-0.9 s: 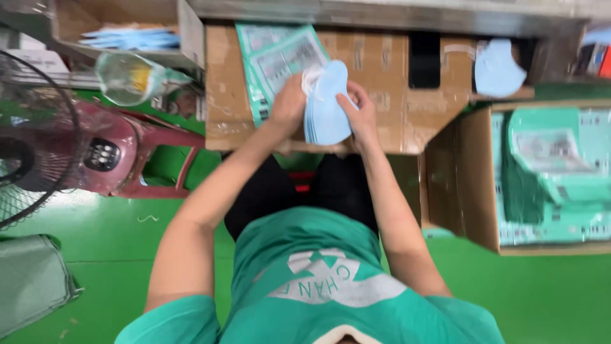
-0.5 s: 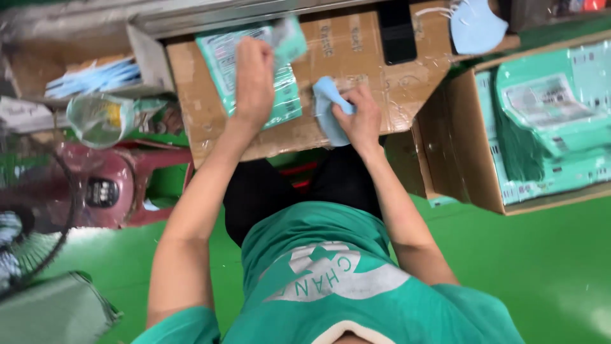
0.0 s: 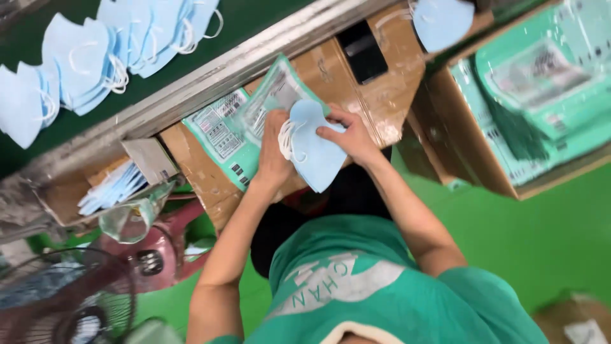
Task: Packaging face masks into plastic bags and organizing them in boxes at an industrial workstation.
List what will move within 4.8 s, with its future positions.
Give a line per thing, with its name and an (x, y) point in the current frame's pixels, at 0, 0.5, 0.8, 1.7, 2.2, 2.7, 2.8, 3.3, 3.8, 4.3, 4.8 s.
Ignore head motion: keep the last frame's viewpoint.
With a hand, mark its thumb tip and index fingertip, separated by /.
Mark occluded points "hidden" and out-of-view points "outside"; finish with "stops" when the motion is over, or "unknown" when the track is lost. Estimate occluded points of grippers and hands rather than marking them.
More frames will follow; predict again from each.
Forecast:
stack of light blue face masks: (314, 145) (459, 111) outside outside outside outside outside outside hidden hidden hidden
teal and clear plastic mask bag: (275, 100) outside outside outside outside outside outside outside hidden outside hidden
left hand: (303, 137)/(294, 124) (462, 82)/(481, 63) outside outside outside outside unknown
right hand: (319, 133)/(321, 116) (473, 82)/(497, 61) outside outside outside outside outside outside unknown

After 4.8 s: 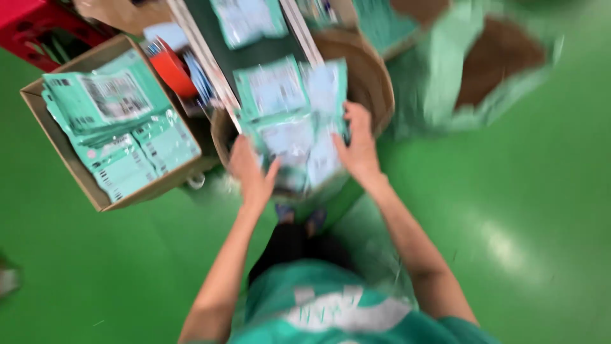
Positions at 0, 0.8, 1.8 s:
cardboard-lined green sack of mask packets: (305, 124) (321, 138) (328, 186)
pile of packaged masks: (294, 119) (307, 135) (323, 175)
left hand: (276, 164)/(246, 140) (260, 195)/(257, 199) (283, 244)/(282, 238)
right hand: (331, 135)/(343, 104) (286, 121)/(275, 107) (397, 148)/(391, 146)

